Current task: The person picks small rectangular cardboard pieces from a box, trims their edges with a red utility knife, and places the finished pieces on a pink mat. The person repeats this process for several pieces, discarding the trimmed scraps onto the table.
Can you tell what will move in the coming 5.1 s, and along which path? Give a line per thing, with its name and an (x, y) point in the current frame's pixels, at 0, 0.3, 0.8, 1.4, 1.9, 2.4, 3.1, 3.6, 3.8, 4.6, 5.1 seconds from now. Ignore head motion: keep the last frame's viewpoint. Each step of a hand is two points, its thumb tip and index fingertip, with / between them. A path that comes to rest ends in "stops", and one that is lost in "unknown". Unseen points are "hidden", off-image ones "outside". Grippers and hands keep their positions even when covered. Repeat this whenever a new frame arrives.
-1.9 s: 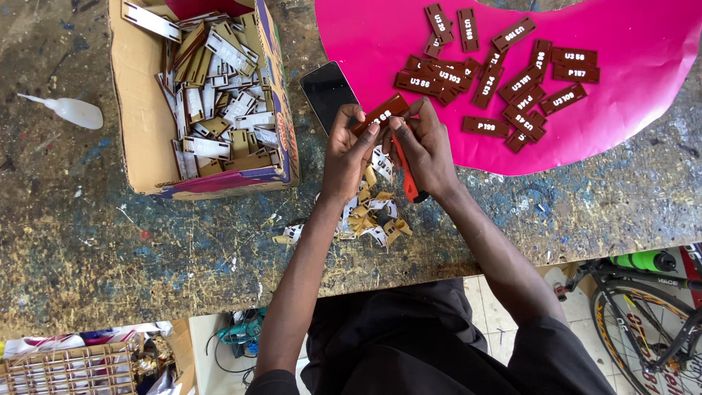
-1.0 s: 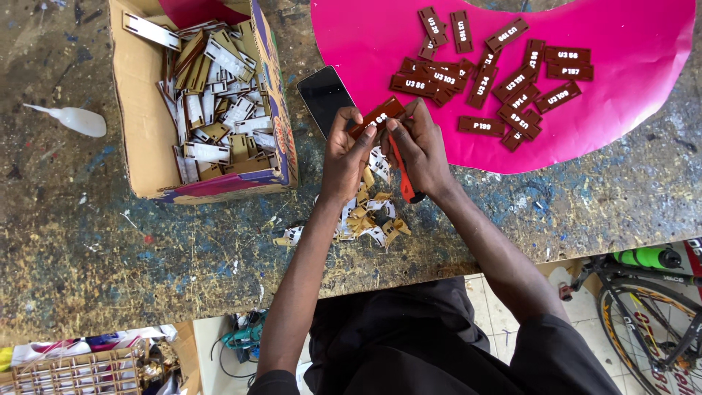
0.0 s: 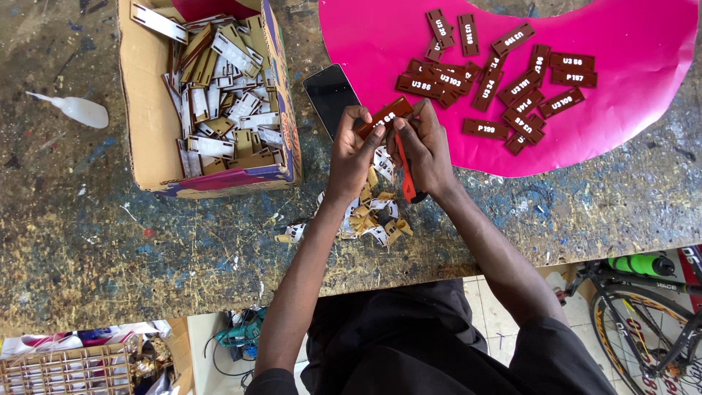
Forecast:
red utility knife: (406, 169) (405, 169) (405, 169) (406, 166) (405, 168) (410, 162) (420, 154) (419, 153) (420, 153) (403, 169) (405, 171)
left hand: (380, 128)/(368, 123) (379, 128)/(369, 122) (381, 129)/(370, 124) (379, 127)/(367, 123) (382, 128)/(370, 124) (379, 125)/(368, 120) (383, 129)/(376, 120) (378, 127)/(372, 118) (373, 126)/(367, 116) (381, 125)/(381, 105) (379, 123)/(381, 104)
right hand: (403, 120)/(399, 123) (401, 120)/(399, 123) (401, 120)/(398, 124) (398, 121)/(399, 124) (399, 120)/(398, 121) (398, 117)/(406, 115) (406, 114)/(417, 103) (403, 118)/(420, 98) (413, 112)/(420, 99) (397, 124)/(395, 113) (398, 123)/(392, 113)

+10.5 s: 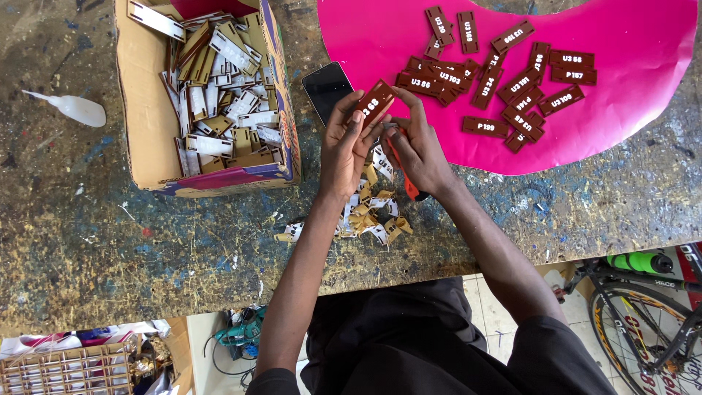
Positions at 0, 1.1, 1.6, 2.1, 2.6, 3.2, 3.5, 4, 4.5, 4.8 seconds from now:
brown rectangular tag marked U3 68: (372, 105) (385, 113) (385, 113) (380, 111) (378, 104) (383, 108) (387, 111) stops
left hand: (360, 115)/(362, 92) (377, 121)/(383, 99) (379, 121)/(385, 98) (373, 118)/(377, 95) (362, 116)/(366, 89) (369, 117)/(376, 91) (372, 119)/(381, 92) (375, 117)/(385, 90) (376, 120)/(385, 96) (373, 121)/(383, 97)
right hand: (393, 130)/(391, 93) (397, 118)/(395, 119) (396, 118)/(395, 118) (395, 121)/(396, 122) (396, 121)/(395, 121) (393, 121)/(392, 124) stops

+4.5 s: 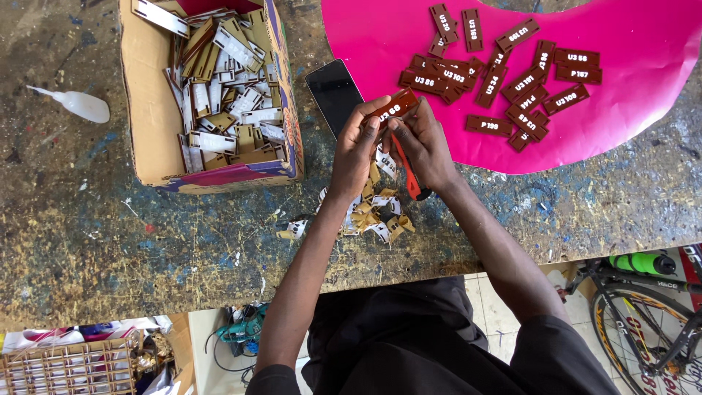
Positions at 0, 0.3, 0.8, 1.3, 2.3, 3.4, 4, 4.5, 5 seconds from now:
brown rectangular tag marked U3 68: (391, 112) (393, 112) (378, 101) (369, 100) (361, 97) (364, 99) stops
red utility knife: (408, 169) (408, 167) (409, 169) (409, 168) (416, 138) (406, 146) stops
left hand: (378, 118)/(388, 94) (376, 119)/(386, 95) (364, 113)/(369, 88) (355, 112)/(360, 87) (345, 111)/(349, 85) (347, 109)/(353, 85) (350, 109)/(357, 87) (350, 109)/(358, 87) (354, 110)/(363, 89)
right hand: (393, 120)/(390, 119) (393, 122)/(391, 120) (392, 123)/(394, 124) (392, 121)/(396, 123) (402, 125)/(401, 116) (379, 140)/(382, 90) (383, 139)/(383, 94) stops

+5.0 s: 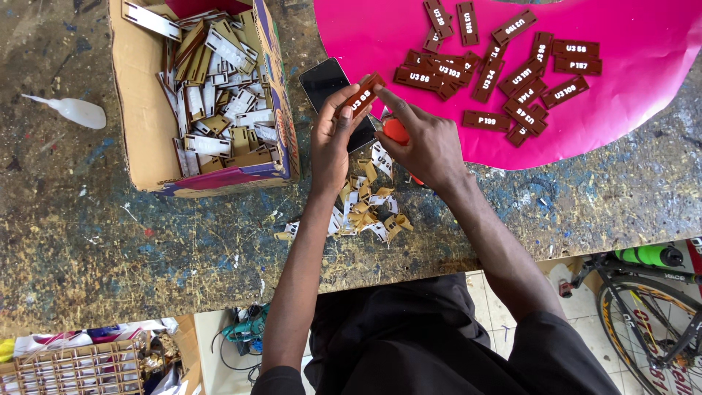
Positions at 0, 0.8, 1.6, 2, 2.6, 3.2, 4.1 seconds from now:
brown rectangular tag marked U3 68: (360, 99) (355, 96) (358, 97) (359, 96) (374, 110) (378, 110) (382, 114)
red utility knife: (404, 145) (403, 145) (402, 146) (402, 148) (428, 145) stops
left hand: (348, 109)/(356, 87) (342, 106)/(350, 83) (343, 106)/(349, 83) (343, 106)/(349, 81) (362, 113)/(371, 90) (369, 114)/(380, 89) (365, 115)/(380, 91)
right hand: (382, 134)/(380, 88) (380, 133)/(380, 85) (376, 138)/(376, 86) (379, 137)/(380, 88) (399, 104)/(405, 106) (410, 100)/(408, 101) (402, 101)/(407, 98)

